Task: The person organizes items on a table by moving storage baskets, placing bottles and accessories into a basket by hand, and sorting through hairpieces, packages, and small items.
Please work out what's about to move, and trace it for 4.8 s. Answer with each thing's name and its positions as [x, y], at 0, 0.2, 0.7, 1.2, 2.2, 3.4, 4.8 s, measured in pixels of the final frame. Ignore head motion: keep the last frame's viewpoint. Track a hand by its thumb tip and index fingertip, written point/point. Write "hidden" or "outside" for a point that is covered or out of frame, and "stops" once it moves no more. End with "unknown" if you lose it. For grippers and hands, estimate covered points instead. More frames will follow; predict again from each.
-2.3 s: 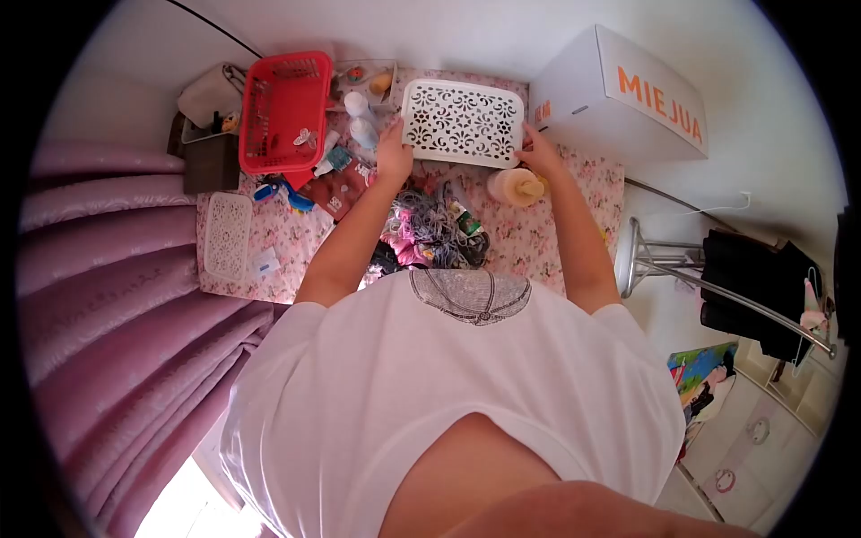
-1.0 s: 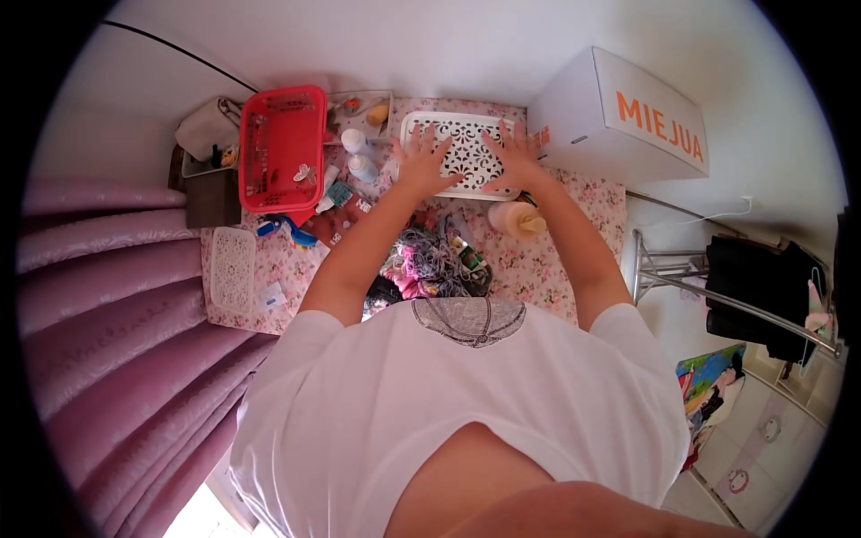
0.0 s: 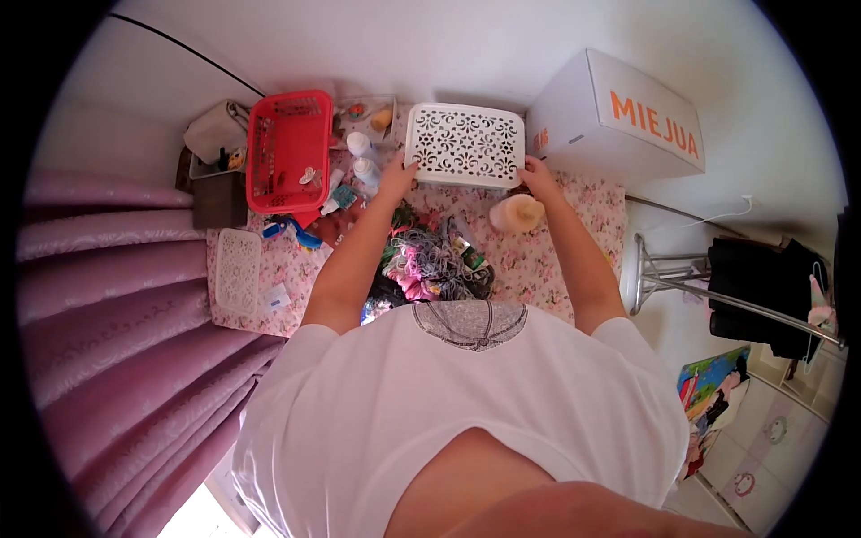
white basket with floral cutout lid: [464, 144] [472, 123] [459, 121] [441, 136] stops
red plastic basket: [289, 153] [289, 153] [289, 153] [289, 153] [291, 153] [491, 275] [533, 286]
bundle of multicolored braids: [437, 258] [437, 258] [437, 258] [437, 258] [437, 258] [407, 248] [438, 228]
left hand: [417, 163]/[415, 156] [424, 146]/[424, 140] [407, 141]/[405, 135] [408, 165]/[404, 157] [306, 193]/[303, 185] [406, 273]/[411, 265] [407, 255]/[423, 245]
right hand: [515, 170]/[512, 158] [520, 150]/[518, 139] [510, 153]/[505, 145] [524, 144]/[520, 141] [464, 278]/[463, 265] [544, 301]/[544, 286] [446, 274]/[452, 247]

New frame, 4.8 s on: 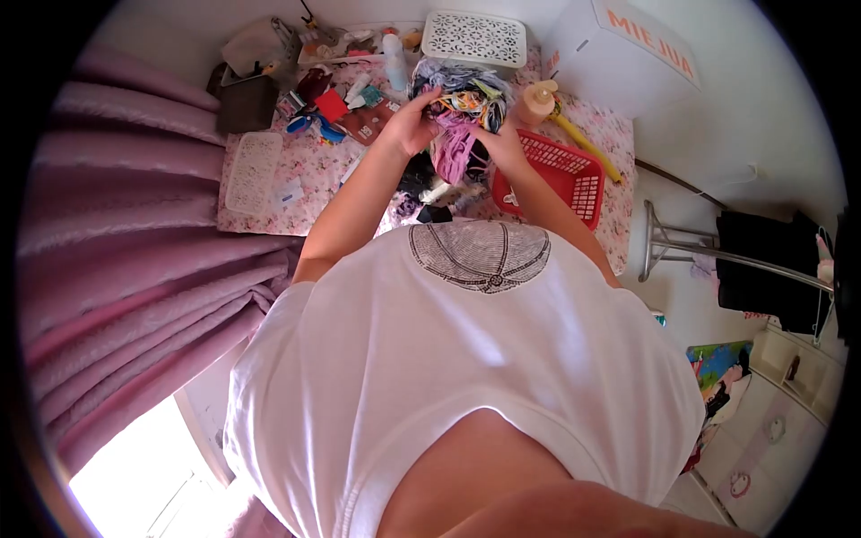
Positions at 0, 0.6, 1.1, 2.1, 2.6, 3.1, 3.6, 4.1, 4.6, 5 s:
bundle of multicolored braids: [460, 110] [475, 90] [499, 35] [493, 48] stops
black hairpiece with pink clip: [418, 172] [418, 172] [418, 172] [405, 152] [410, 149] [418, 138] [412, 134] [419, 139] stops
pale blue bottle with white cap: [397, 73] [397, 73] [397, 73] [397, 73] [397, 73] [397, 73] [397, 73] [395, 66] [408, 69] [441, 84]
left hand: [438, 87]/[451, 87] [418, 89]/[449, 96] [436, 39]/[455, 33] [389, 138]/[394, 134] [382, 145]/[388, 143] [370, 128]/[364, 134] [391, 100]/[380, 96] [412, 69]/[388, 53] [426, 81]/[410, 66] [411, 71]/[409, 56]
right hand: [469, 127]/[476, 106] [512, 72]/[494, 65] [500, 47]/[504, 37] [420, 154]/[430, 147] [441, 145]/[444, 140] [450, 143]/[457, 138] [446, 130]/[450, 119] [454, 131]/[457, 122] [417, 94]/[429, 72] [440, 105]/[463, 90]

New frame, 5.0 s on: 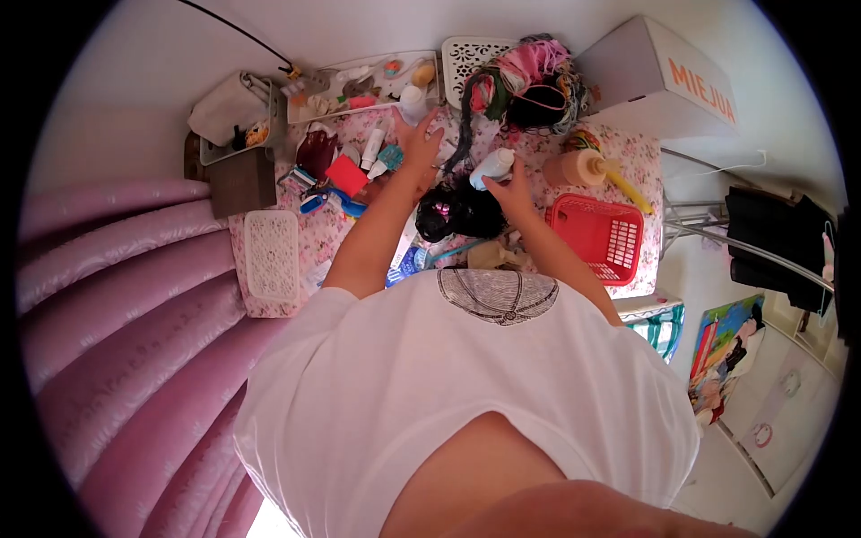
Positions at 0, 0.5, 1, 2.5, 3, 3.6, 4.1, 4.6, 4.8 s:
red plastic basket: [595, 239] [595, 239] [595, 239] [592, 238] [572, 228] stops
pale blue bottle with white cap: [492, 168] [527, 192] [583, 231] [547, 207] stops
white bottle with round cap: [413, 104] [446, 148] [558, 225] [543, 229] stops
large peach pump bottle: [576, 168] [576, 168] [576, 168] [581, 166] [610, 182] [611, 221] [607, 217] stops
left hand: [437, 129]/[433, 109] [467, 176]/[470, 156] [556, 250]/[573, 238] [556, 234]/[560, 214] [531, 224]/[533, 201] [528, 218]/[530, 196] [503, 228]/[506, 217] [444, 211]/[445, 203] [412, 196]/[408, 188]
right hand: [485, 180]/[505, 155] [516, 203]/[538, 185] [571, 243]/[593, 230] [587, 192]/[606, 175] [607, 197]/[635, 173] [605, 231]/[628, 214] [603, 224]/[633, 212] [568, 223]/[580, 212] [574, 213]/[580, 204]

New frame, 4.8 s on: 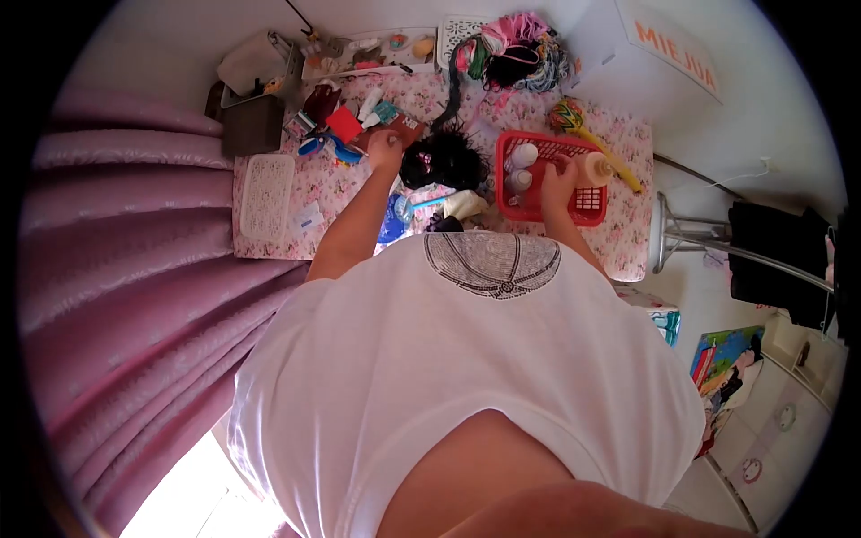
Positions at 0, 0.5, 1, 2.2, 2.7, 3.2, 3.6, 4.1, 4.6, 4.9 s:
slim small white bottle: [370, 101] [370, 101] [389, 104] [542, 171] [541, 167] stops
small teal bottle with white cap: [383, 113] [383, 113] [402, 116] [499, 166] [527, 169] [547, 190] [535, 184] [535, 184] hidden hidden
left hand: [398, 141]/[395, 135] [394, 120]/[378, 96] [411, 124]/[398, 108] [496, 151]/[504, 157] [513, 162]/[528, 168] [455, 157]/[459, 155] [424, 172]/[427, 168] [427, 206]/[422, 201] [429, 173]/[422, 152] [431, 177]/[415, 155]
right hand: [550, 164]/[557, 157] [546, 161]/[548, 155] [545, 164]/[547, 159] [533, 172]/[539, 163] [535, 196]/[543, 168] [542, 198]/[549, 186] [547, 187]/[549, 177] [542, 196]/[542, 189] stops

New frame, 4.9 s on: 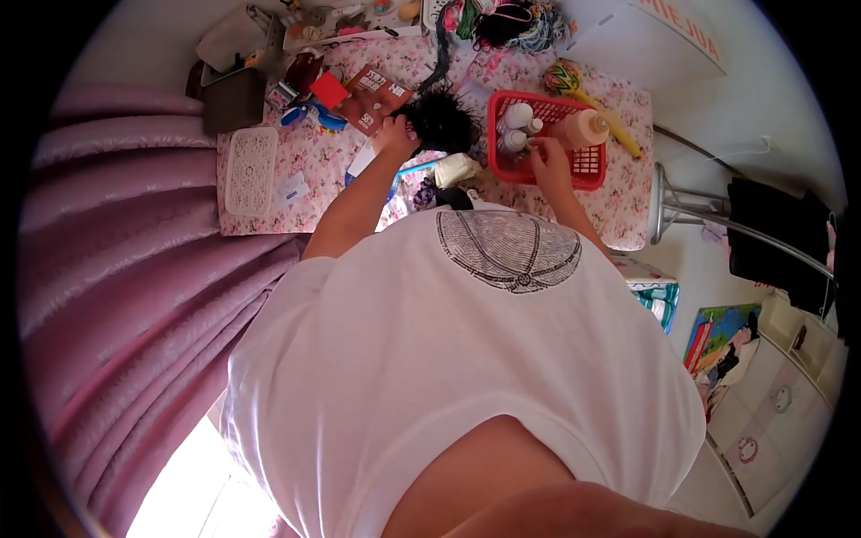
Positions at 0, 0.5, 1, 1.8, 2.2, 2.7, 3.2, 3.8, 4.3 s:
brown printed packet: [373, 100] [373, 93] [352, 93] [369, 109] [368, 104] [376, 99] [380, 142] [350, 166] [350, 166]
left hand: [420, 141]/[402, 119] [398, 127]/[386, 119] [371, 120]/[357, 104] [375, 155]/[377, 147] [379, 131]/[378, 121] [382, 98]/[362, 83] [366, 101]/[361, 110] [348, 117]/[338, 113] [425, 122]/[422, 108]

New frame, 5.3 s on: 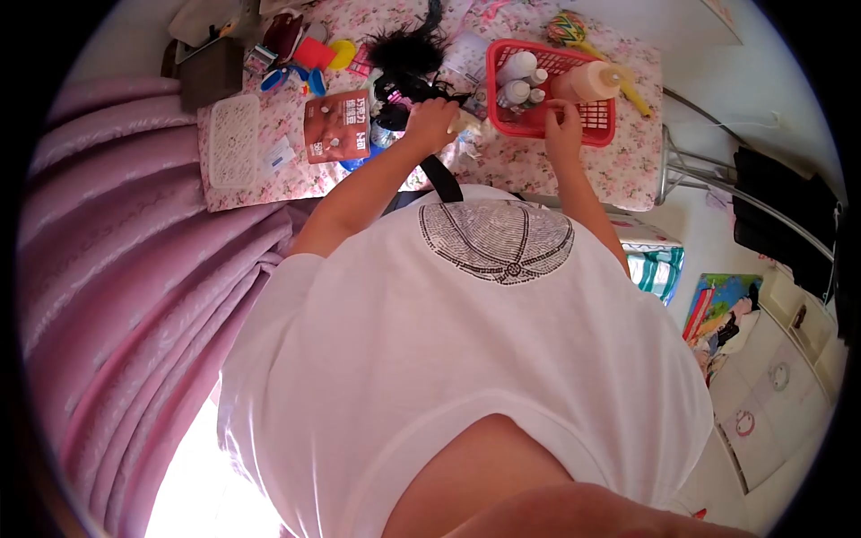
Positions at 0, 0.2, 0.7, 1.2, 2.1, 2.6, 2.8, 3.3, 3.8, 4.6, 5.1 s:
crumpled cream rubber gloves: [464, 122] [450, 94] [522, 80] [541, 112] stops
small clear bluish packet: [470, 136] [470, 136] [470, 136] [470, 136] [471, 129] [468, 87] [488, 112] [490, 86] [487, 61] [530, 61] [565, 87]
left hand: [455, 136]/[454, 110] [454, 108]/[432, 84] [511, 85]/[508, 68] [432, 111]/[419, 111] [462, 128]/[452, 112] [456, 85]/[455, 82] [468, 87]/[466, 85] [470, 84]/[462, 89] [464, 61]/[465, 58] [498, 68]/[495, 68] [525, 94]/[520, 89]
right hand: [549, 111]/[549, 105] [556, 115]/[557, 107] [526, 107]/[531, 82] [559, 125]/[554, 107] [559, 126]/[558, 116] [547, 113]/[544, 104] [485, 114]/[482, 102] [477, 119]/[478, 111] [597, 86]/[598, 85] [579, 109]/[582, 102] [556, 101]/[554, 86]

